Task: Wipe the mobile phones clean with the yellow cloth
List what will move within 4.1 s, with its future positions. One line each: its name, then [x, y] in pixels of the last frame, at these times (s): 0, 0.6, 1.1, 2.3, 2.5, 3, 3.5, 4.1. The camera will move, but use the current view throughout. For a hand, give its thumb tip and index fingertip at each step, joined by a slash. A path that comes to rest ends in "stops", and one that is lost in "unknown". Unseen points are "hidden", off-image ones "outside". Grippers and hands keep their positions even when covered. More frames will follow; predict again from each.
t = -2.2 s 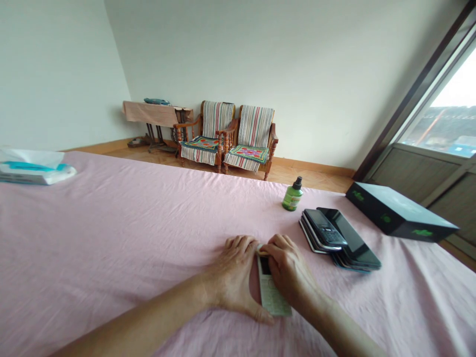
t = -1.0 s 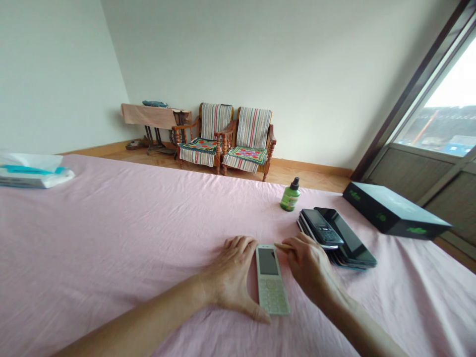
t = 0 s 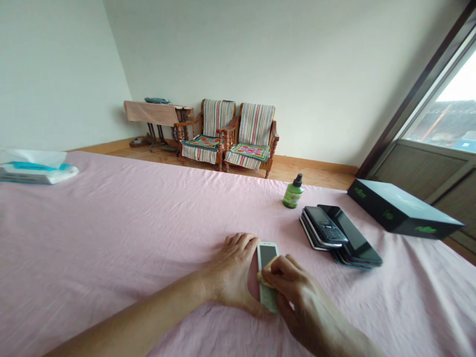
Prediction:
yellow cloth: [265, 275] [278, 272] [264, 273] [262, 276] [270, 275] [293, 273] [290, 283] [283, 276]
right hand: [280, 288]/[262, 292] [292, 283]/[274, 282] [268, 275]/[260, 287] [269, 278]/[256, 287] [275, 279]/[266, 292] [291, 275]/[287, 283] [291, 286]/[283, 297] [289, 278]/[276, 286]

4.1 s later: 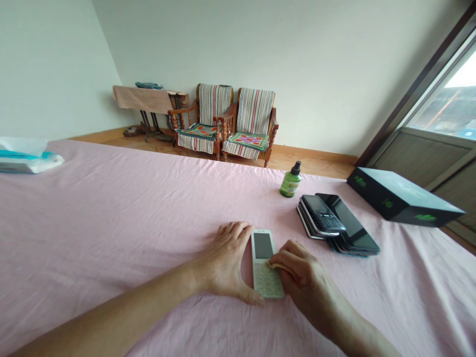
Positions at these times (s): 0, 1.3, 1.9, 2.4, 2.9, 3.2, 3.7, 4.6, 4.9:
yellow cloth: [276, 266] [271, 279] [264, 266] [270, 269] [252, 271] [264, 273] [264, 278] [296, 273] [288, 273]
left hand: [264, 309]/[260, 231] [264, 305]/[261, 235] [264, 305]/[262, 235] [263, 304]/[262, 236] [257, 301]/[262, 238] [260, 303]/[262, 235] [263, 302]/[262, 235] [264, 307]/[262, 231] [264, 307]/[261, 230]
right hand: [283, 268]/[269, 276] [282, 282]/[272, 293] [275, 265]/[261, 275] [278, 275]/[266, 280] [260, 275]/[250, 287] [272, 277]/[260, 287] [272, 280]/[261, 293] [300, 274]/[295, 288] [290, 273]/[287, 285]

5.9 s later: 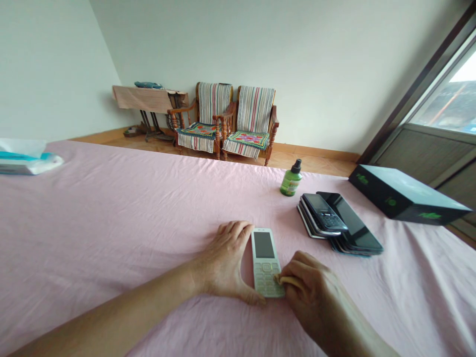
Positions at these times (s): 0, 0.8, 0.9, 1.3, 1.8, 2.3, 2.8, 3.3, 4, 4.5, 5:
yellow cloth: [286, 281] [258, 282] [256, 282] [286, 282] [278, 275] [263, 276] [279, 264] [272, 270] [274, 284] [264, 269] [268, 283]
left hand: [266, 306]/[259, 229] [257, 301]/[261, 231] [256, 298]/[262, 231] [264, 303]/[261, 230] [264, 303]/[261, 230] [259, 302]/[262, 234] [260, 296]/[260, 226] stops
right hand: [295, 288]/[285, 296] [267, 284]/[259, 299] [265, 283]/[256, 299] [294, 287]/[285, 298] [285, 280]/[277, 290] [273, 281]/[262, 294] [286, 265]/[276, 273] [284, 268]/[270, 281] [286, 288]/[278, 303] [274, 265]/[260, 276] [281, 289]/[267, 304]

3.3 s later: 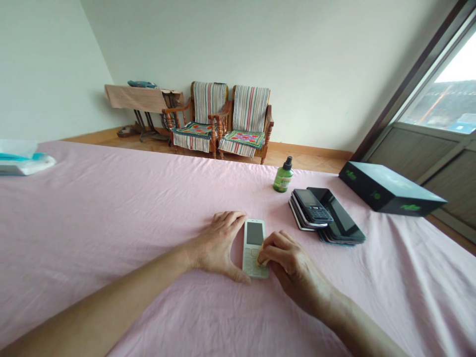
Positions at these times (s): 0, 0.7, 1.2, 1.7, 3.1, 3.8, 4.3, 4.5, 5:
yellow cloth: [263, 260] [264, 273] [254, 260] [258, 272] [247, 245] [241, 263] [245, 271] [251, 283] [248, 279]
right hand: [273, 258]/[260, 270] [275, 276]/[266, 289] [264, 256]/[250, 266] [270, 277]/[256, 290] [251, 242]/[247, 254] [255, 280]/[238, 276] [254, 277]/[242, 285] [263, 286]/[252, 295] [259, 282]/[247, 283]

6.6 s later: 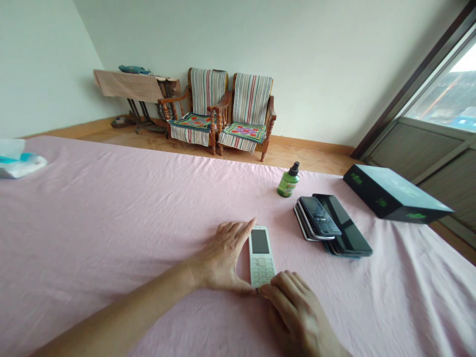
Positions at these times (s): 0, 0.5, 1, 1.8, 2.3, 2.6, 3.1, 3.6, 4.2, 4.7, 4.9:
yellow cloth: [260, 292] [254, 291] [262, 291] [271, 289] [276, 291] [274, 292] [288, 275] [296, 271] [281, 282] [263, 281] [272, 283]
left hand: [257, 293]/[258, 221] [254, 291]/[258, 219] [260, 290]/[258, 221] [258, 280]/[257, 218] [268, 294]/[263, 218] [266, 291]/[263, 215] [266, 298]/[266, 239] [259, 280]/[267, 242] [263, 288]/[264, 243] stops
right hand: [273, 295]/[264, 306] [266, 293]/[252, 298] [273, 296]/[262, 303] [282, 294]/[269, 299] [282, 291]/[266, 294] [277, 290]/[261, 293] [286, 277]/[275, 279] [292, 270]/[284, 273] [288, 285]/[275, 285] [272, 284]/[261, 290] [272, 282]/[259, 278]

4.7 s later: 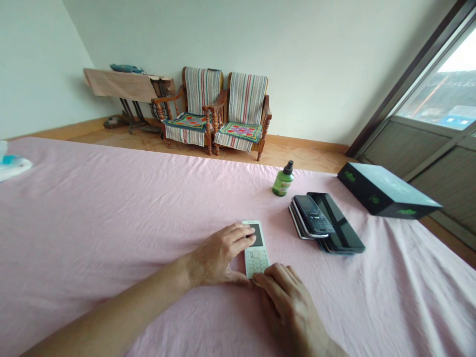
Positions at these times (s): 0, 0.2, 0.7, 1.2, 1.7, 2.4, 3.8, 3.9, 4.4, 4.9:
yellow cloth: [257, 282] [266, 284] [256, 282] [284, 275] [275, 276] [252, 277] [264, 273] [262, 273] [276, 269] [267, 260]
right hand: [266, 285]/[255, 291] [266, 282]/[253, 279] [267, 286]/[255, 291] [287, 275]/[273, 274] [278, 277]/[266, 280] [258, 279]/[248, 287] [268, 274]/[256, 280] [266, 275]/[254, 280] [280, 270]/[269, 277] [274, 261]/[262, 266]

